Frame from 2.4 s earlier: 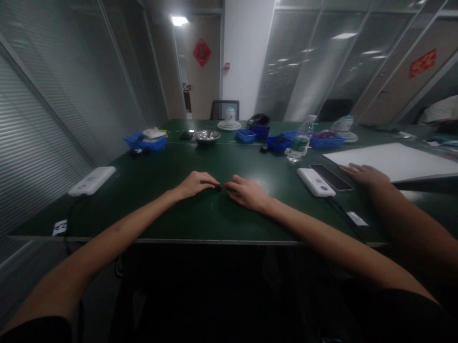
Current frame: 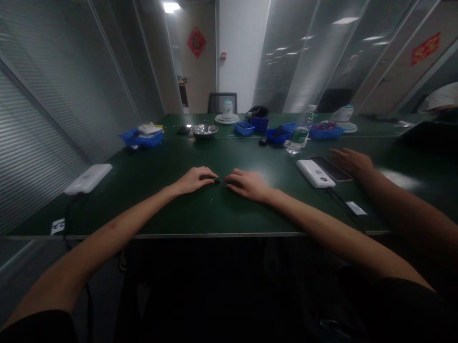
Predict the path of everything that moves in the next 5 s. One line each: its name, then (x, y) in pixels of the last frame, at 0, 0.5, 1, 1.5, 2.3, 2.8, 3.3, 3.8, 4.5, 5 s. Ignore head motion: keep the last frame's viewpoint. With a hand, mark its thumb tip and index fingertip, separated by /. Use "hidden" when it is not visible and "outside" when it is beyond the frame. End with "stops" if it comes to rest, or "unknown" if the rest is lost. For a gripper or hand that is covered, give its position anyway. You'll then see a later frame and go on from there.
small black plastic piece: (216, 182) (218, 182) (219, 183) (218, 184) (204, 175) (153, 161) (180, 169) (218, 181) stops
left hand: (214, 181)/(219, 179) (214, 182)/(220, 180) (216, 183)/(223, 181) (216, 185)/(222, 183) (202, 174)/(207, 173) (154, 162)/(156, 160) (166, 162)/(167, 161) (214, 182)/(220, 180) (216, 187)/(222, 181) (214, 183)/(224, 179)

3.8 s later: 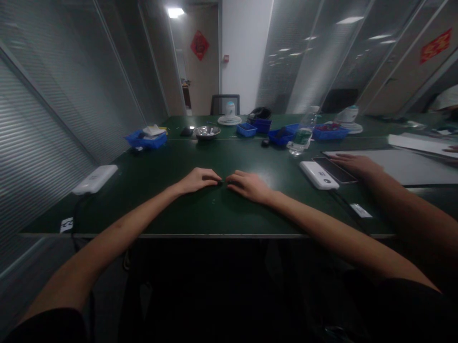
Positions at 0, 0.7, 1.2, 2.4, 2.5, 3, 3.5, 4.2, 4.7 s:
small black plastic piece: (220, 183) (220, 185) (220, 184) hidden hidden (154, 164) (154, 163) (196, 170) (219, 182)
left hand: (217, 184)/(222, 181) (218, 188)/(224, 183) (217, 185)/(226, 181) (166, 162)/(167, 162) (163, 162)/(165, 161) (156, 163)/(156, 160) (156, 162)/(155, 160) (195, 172)/(198, 166) (216, 183)/(221, 182)

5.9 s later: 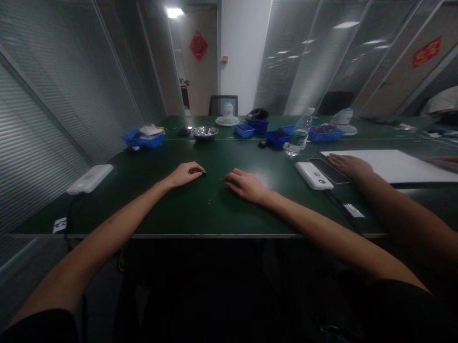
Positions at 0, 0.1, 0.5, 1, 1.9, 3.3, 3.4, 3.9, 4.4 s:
small black plastic piece: (204, 174) (195, 170) (157, 162) (161, 164) (167, 167) (217, 183) (217, 184) (190, 169) (153, 163)
left hand: (202, 174)/(205, 173) (194, 170)/(196, 169) (155, 164)/(158, 161) (156, 163)/(150, 163) (169, 165)/(167, 163) (215, 186)/(219, 181) (215, 186)/(218, 181) (190, 169)/(193, 167) (155, 163)/(154, 161)

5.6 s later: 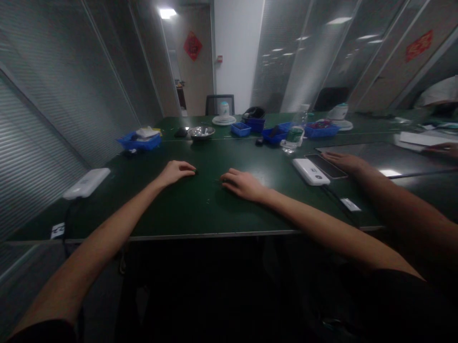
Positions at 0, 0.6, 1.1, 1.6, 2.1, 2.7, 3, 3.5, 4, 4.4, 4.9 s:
small black plastic piece: (195, 171) (213, 182) (214, 182) (213, 180) (172, 165) (140, 165) (163, 170) (210, 180) (213, 182) (215, 183) (193, 166)
left hand: (195, 174)/(196, 170) (210, 182)/(215, 180) (211, 184)/(216, 181) (211, 182)/(216, 177) (171, 165)/(171, 162) (143, 167)/(142, 165) (148, 166)/(148, 164) (208, 180)/(212, 179) (210, 182)/(214, 180) (212, 184)/(217, 182) (191, 168)/(195, 163)

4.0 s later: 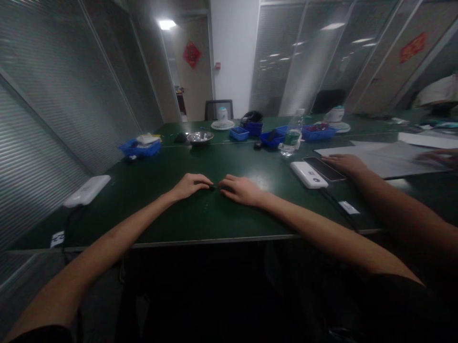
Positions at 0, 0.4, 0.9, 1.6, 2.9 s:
small black plastic piece: (212, 187) (214, 188) (192, 171) hidden (212, 187)
left hand: (209, 187)/(213, 185) (211, 190)/(216, 187) (190, 173)/(194, 168) (139, 170)/(138, 170) (209, 187)/(213, 185)

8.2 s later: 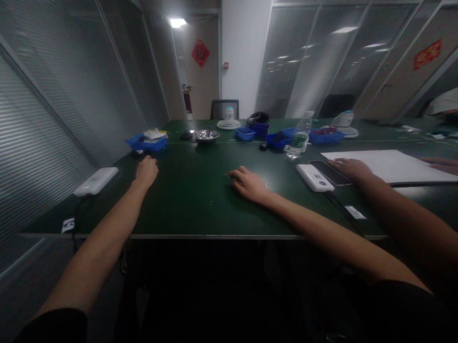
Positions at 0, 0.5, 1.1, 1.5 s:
left hand: (157, 166)/(160, 166) (150, 158)/(153, 156) (157, 163)/(157, 161) (155, 165)/(155, 162)

